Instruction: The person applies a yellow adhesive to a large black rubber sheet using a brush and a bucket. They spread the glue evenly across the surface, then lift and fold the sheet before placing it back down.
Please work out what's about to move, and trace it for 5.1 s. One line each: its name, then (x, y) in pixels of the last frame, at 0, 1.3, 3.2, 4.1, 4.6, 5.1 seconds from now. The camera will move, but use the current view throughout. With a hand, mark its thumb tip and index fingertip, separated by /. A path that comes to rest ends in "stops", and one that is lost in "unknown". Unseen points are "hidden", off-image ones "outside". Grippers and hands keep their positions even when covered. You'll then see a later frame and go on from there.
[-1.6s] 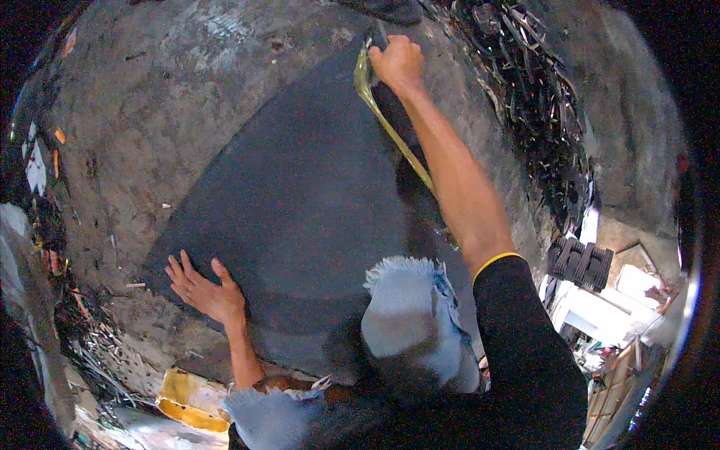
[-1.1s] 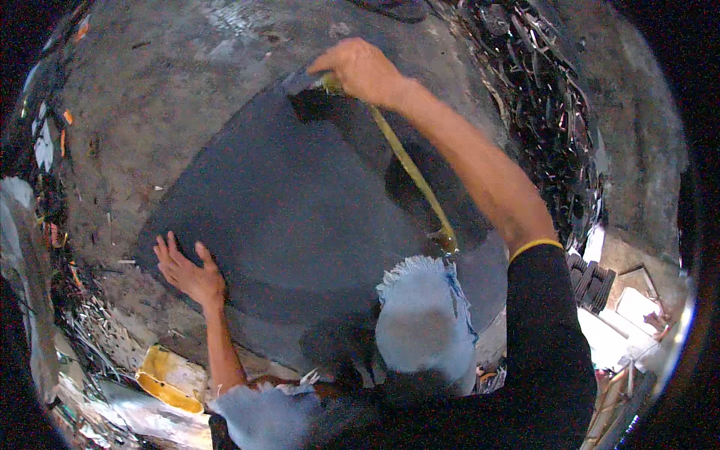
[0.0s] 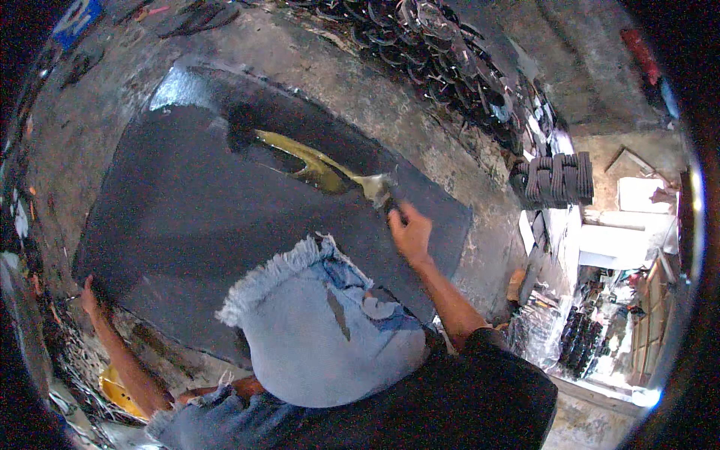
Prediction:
flat dark glue scraper: (386, 198) (96, 178) (130, 311) (238, 162) (150, 160) (114, 297)
left hand: (89, 276)/(97, 273) (93, 286)/(93, 287) (185, 329)/(180, 335) (195, 345)/(187, 353) (202, 335)/(194, 344) (200, 335)/(197, 341)
right hand: (392, 215)/(397, 208) (102, 179)/(101, 174) (119, 294)/(119, 301) (254, 146)/(243, 142) (157, 171)/(159, 157) (120, 292)/(111, 285)

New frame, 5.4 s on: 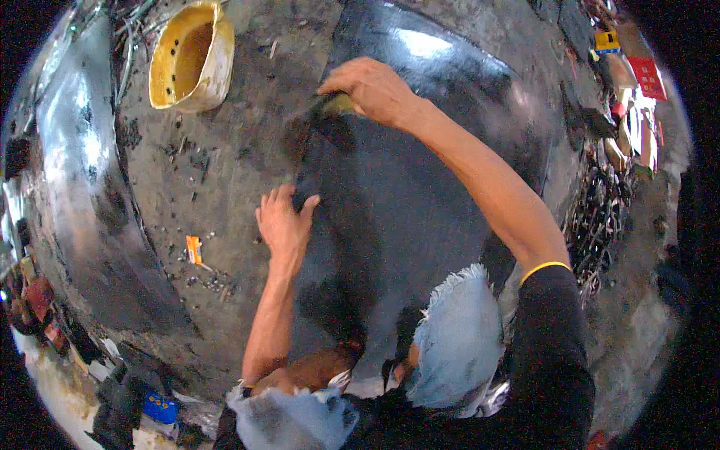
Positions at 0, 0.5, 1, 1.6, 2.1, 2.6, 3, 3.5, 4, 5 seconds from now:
flat dark glue scraper: (321, 101) (491, 196) (488, 242) (371, 97) (302, 199) (463, 227) (459, 283) (460, 206) (302, 178) (474, 279)
left hand: (310, 201)/(287, 191) (292, 195)/(270, 190) (289, 192)/(267, 188) (296, 239)/(279, 234) (241, 269)/(232, 261) (268, 256)/(264, 235) (233, 277)/(227, 266) (277, 288)/(269, 276) (261, 282)/(255, 272) (227, 330)/(222, 317)
right hand: (340, 103)/(318, 97) (509, 199)/(497, 190) (490, 263)/(497, 255) (369, 118)/(382, 101) (318, 186)/(307, 176) (484, 225)/(470, 220) (471, 297)/(477, 288) (451, 218)/(466, 210) (314, 195)/(317, 176) (490, 281)/(481, 274)

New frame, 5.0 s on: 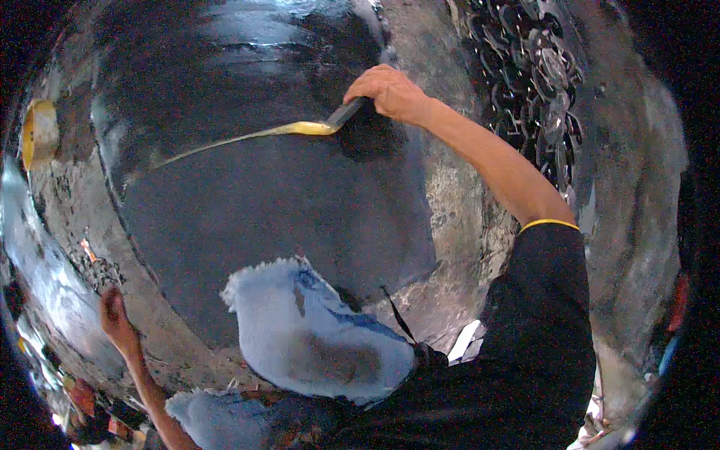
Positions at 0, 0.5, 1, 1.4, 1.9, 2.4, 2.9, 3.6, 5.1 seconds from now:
flat dark glue scraper: (347, 111) (406, 190) (423, 150) (176, 108) (146, 224) (269, 174) (406, 211) (401, 234) (345, 165)
left hand: (120, 300)/(115, 290) (169, 294)/(164, 283) (223, 320)/(204, 304) (230, 320)/(207, 303) (235, 323)/(212, 308) (227, 323)/(203, 311) (216, 319)/(194, 307) (215, 331)/(198, 317) (208, 335)/(196, 327)
right hand: (376, 102)/(350, 100) (426, 197)/(419, 182) (414, 161)/(430, 155) (181, 127)/(189, 99) (146, 217)/(140, 211) (281, 151)/(259, 161) (427, 214)/(414, 201) (425, 237)/(411, 228) (346, 188)/(365, 171)

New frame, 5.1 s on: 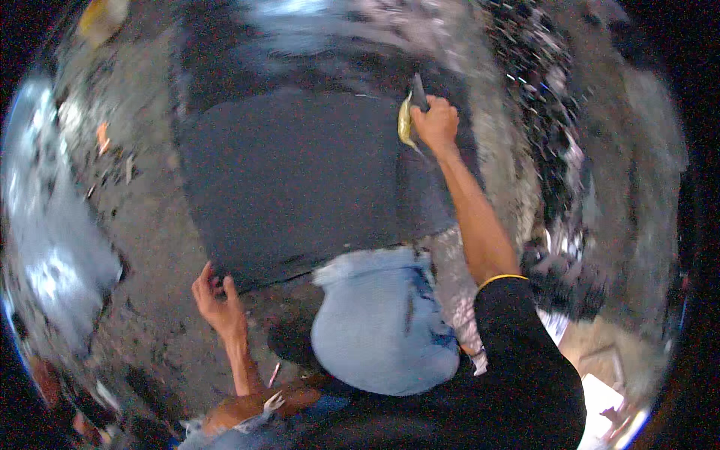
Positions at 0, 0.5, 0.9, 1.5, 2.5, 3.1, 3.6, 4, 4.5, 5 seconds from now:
flat dark glue scraper: (420, 93) (213, 97) (205, 143) (442, 213) (302, 122) (426, 232) (317, 123) (334, 198) (386, 161) (235, 146)
left hand: (230, 277)/(215, 262) (244, 278)/(235, 280) (237, 278)/(233, 278) (217, 274)/(205, 271) (226, 272)/(218, 270) (228, 267)/(218, 263) (232, 264)/(225, 262) (229, 277)/(221, 270) (228, 272)/(222, 265) (235, 274)/(227, 268)
right hand: (420, 112)/(434, 103) (226, 105)/(226, 84) (207, 126)/(190, 140) (465, 213)/(449, 203) (322, 135)/(306, 131) (450, 235)/(439, 223) (334, 131)/(330, 116) (368, 183)/(345, 185) (406, 189)/(401, 166) (258, 132)/(238, 133)

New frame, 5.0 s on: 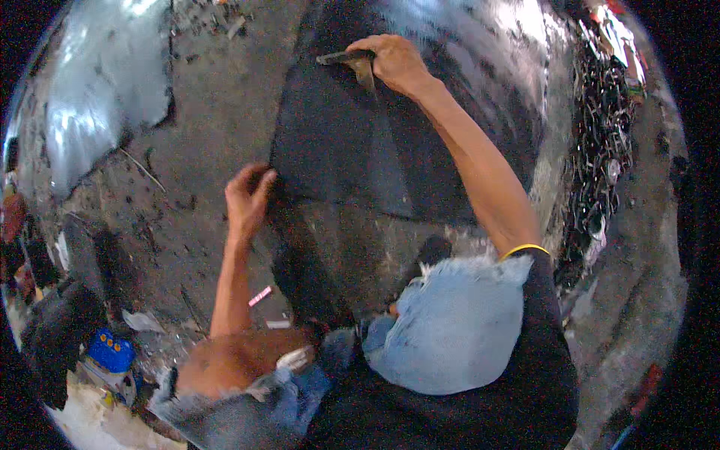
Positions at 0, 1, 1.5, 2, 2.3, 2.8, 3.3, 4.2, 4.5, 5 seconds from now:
flat dark glue scraper: (344, 57) (325, 39) (328, 49) (284, 191) (362, 87) (336, 186) (432, 120) (438, 135) outside hidden
left hand: (276, 173)/(269, 165) (284, 179)/(280, 188) (192, 219)/(189, 211) (196, 205)/(172, 192) (194, 208)/(170, 196) (191, 209)/(168, 197) (190, 209)/(168, 198) (182, 68)/(167, 52) outside outside
right hand: (372, 57)/(353, 49) (345, 41)/(336, 30) (349, 55)/(342, 45) (311, 190)/(297, 181) (377, 97)/(377, 82) (367, 195)/(350, 181) (435, 130)/(431, 120) (460, 150)/(459, 131) outside unknown

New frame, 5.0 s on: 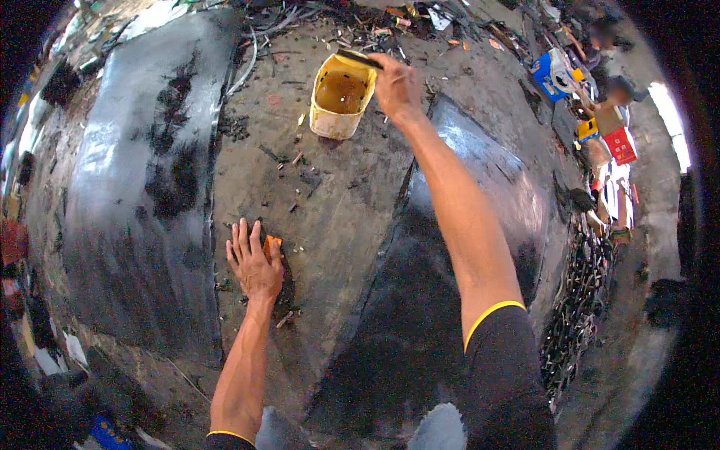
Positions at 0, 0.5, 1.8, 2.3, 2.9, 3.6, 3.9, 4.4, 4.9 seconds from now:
flat dark glue scraper: (360, 58) (360, 45) outside outside outside (564, 369) (578, 304) (578, 202) (556, 199)
yellow plastic glue tub: (342, 96) (342, 96) (342, 96) (342, 96) (341, 103) outside (517, 0) (581, 117) (580, 176)
left hand: (273, 240)/(257, 220) (278, 245)/(261, 223) (189, 182)/(186, 196) (278, 179)/(277, 179) (323, 142)/(320, 152) outside outside (571, 100)/(564, 106) (577, 165)/(571, 169)
right hand: (383, 79)/(372, 62) (389, 52)/(377, 41) outside outside outside outside (489, 430)/(485, 438) (587, 201)/(583, 222) (571, 209)/(560, 222)

